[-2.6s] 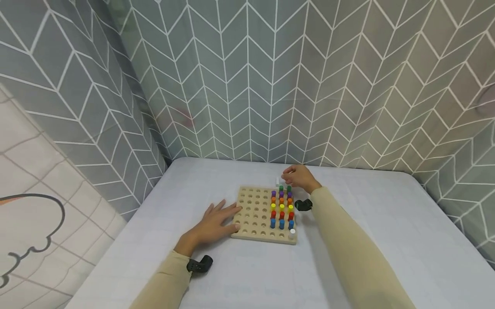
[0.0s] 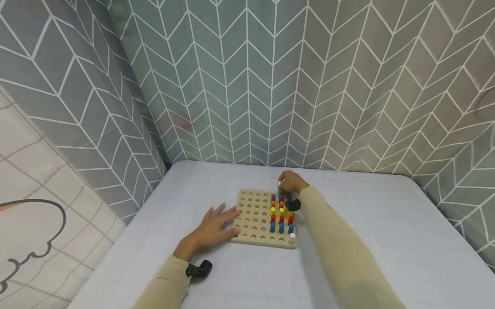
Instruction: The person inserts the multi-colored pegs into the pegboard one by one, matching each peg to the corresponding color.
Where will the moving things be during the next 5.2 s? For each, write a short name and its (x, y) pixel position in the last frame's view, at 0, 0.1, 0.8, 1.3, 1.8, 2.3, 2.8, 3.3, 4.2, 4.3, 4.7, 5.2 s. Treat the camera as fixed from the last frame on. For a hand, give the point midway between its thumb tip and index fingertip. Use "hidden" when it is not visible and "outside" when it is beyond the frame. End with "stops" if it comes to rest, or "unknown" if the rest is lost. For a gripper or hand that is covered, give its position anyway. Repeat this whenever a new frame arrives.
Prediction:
white cylindrical peg: (278, 185) (278, 184) (287, 185) (293, 186) (296, 183) (299, 188) (303, 200) (299, 211) (299, 221) (297, 222) (294, 224) (290, 226)
right hand: (278, 186) (279, 185) (286, 180) (294, 180) (295, 180) (300, 187) (303, 198) (299, 209) (299, 219) (297, 220) (293, 222) (289, 226)

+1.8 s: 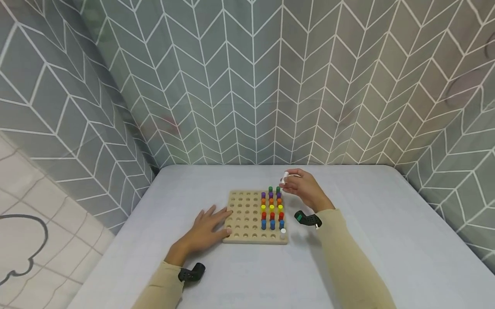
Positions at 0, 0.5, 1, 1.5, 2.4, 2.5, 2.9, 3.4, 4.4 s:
white cylindrical peg: (284, 179) (287, 184) (291, 195) (288, 206) (288, 216) (287, 217) (283, 219) (280, 222) (274, 231)
right hand: (283, 176) (288, 183) (292, 193) (288, 204) (288, 214) (287, 215) (283, 217) (279, 222) (273, 232)

